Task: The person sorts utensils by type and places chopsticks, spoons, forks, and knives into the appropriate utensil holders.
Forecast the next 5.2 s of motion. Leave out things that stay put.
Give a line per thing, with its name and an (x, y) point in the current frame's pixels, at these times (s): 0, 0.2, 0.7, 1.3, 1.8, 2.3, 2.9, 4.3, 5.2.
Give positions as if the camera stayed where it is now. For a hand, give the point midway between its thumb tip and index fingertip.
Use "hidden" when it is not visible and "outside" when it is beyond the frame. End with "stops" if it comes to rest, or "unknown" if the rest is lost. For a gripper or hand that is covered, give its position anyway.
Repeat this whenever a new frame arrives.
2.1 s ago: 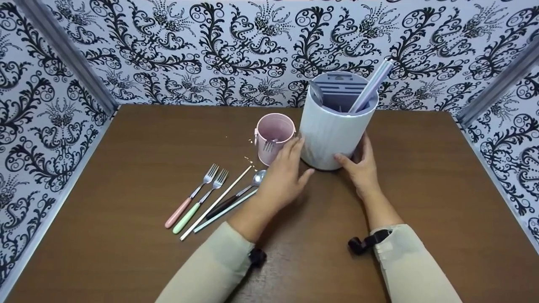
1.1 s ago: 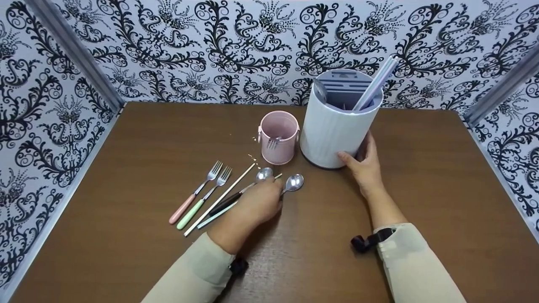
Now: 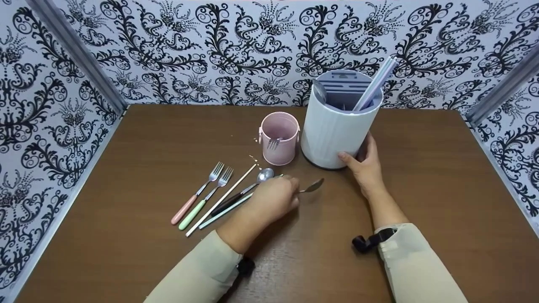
metal spoon: (312, 187) (322, 176) (338, 137) (341, 80) (339, 64) (339, 77) (332, 83) (324, 92) (324, 92)
left hand: (294, 198) (300, 191) (325, 161) (337, 110) (342, 87) (339, 95) (336, 99) (331, 114) (320, 153)

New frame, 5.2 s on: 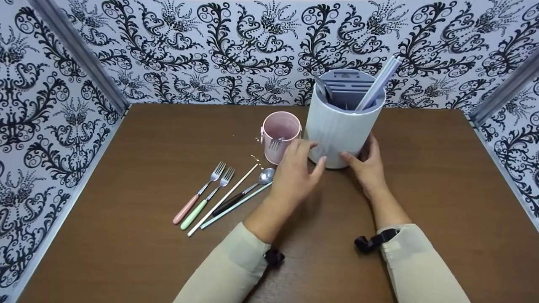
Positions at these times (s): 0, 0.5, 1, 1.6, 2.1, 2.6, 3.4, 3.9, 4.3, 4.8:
mint green chopstick: (239, 203) (239, 203) (239, 203) (239, 203) (239, 203) (273, 181) (275, 188) (274, 188) (277, 187) (281, 183)
left hand: (323, 153) (311, 163) (303, 168) (292, 167) (280, 168) (267, 181) (264, 191) (266, 190) (268, 193) (274, 193)

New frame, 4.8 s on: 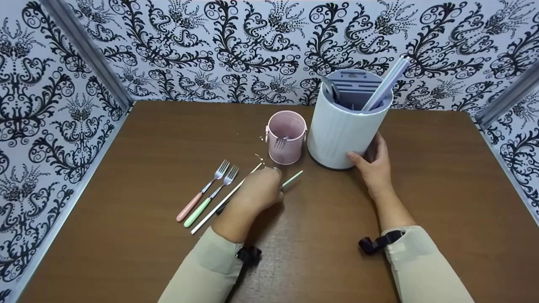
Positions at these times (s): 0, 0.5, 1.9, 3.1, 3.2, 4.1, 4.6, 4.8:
mint green chopstick: (286, 183) (293, 177) (333, 141) (355, 87) (356, 85) (385, 65) (386, 82) (386, 82)
left hand: (278, 192) (286, 187) (328, 141) (350, 80) (353, 81) (377, 83) (377, 85) (377, 88)

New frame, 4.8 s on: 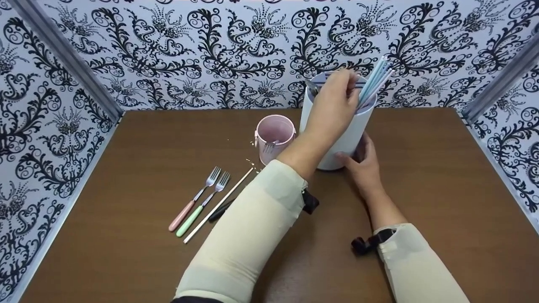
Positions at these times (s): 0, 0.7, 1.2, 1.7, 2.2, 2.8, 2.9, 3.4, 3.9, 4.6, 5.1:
black-handled spoon: (220, 211) (220, 211) (220, 211) (220, 211) (220, 211) (220, 211) (220, 211) (220, 211) (220, 211) (257, 181) (257, 181)
left hand: (360, 89) (362, 99) (356, 114) (343, 135) (328, 152) (319, 162) (318, 164) (302, 173) (275, 174) (255, 187) (251, 191)

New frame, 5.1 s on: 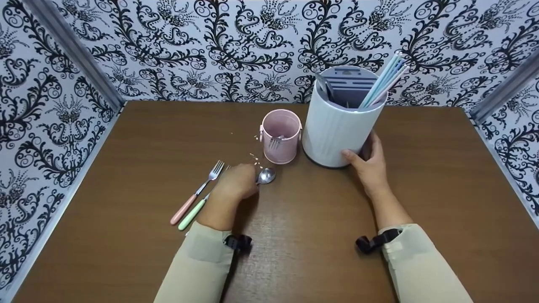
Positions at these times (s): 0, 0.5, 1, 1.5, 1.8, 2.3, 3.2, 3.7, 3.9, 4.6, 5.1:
black-handled spoon: (264, 177) (264, 178) (265, 181) (270, 183) (273, 182) (285, 174) (300, 177) (313, 176) (315, 172) (341, 114) (339, 79)
left hand: (254, 186) (253, 187) (254, 191) (261, 194) (263, 191) (274, 183) (294, 183) (308, 183) (313, 178) (326, 112) (328, 72)

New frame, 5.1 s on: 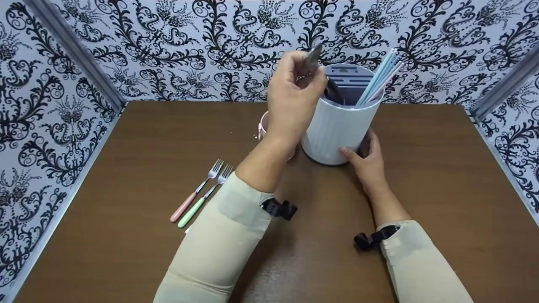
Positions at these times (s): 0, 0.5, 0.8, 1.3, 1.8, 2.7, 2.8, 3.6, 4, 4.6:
black-handled spoon: (320, 72) (320, 67) (323, 64) (329, 67) (332, 73) (336, 82) (340, 82) (343, 94) stops
left hand: (322, 70) (327, 72) (331, 74) (333, 77) (334, 86) (337, 88) (340, 87) (334, 91) (328, 102) (319, 130)

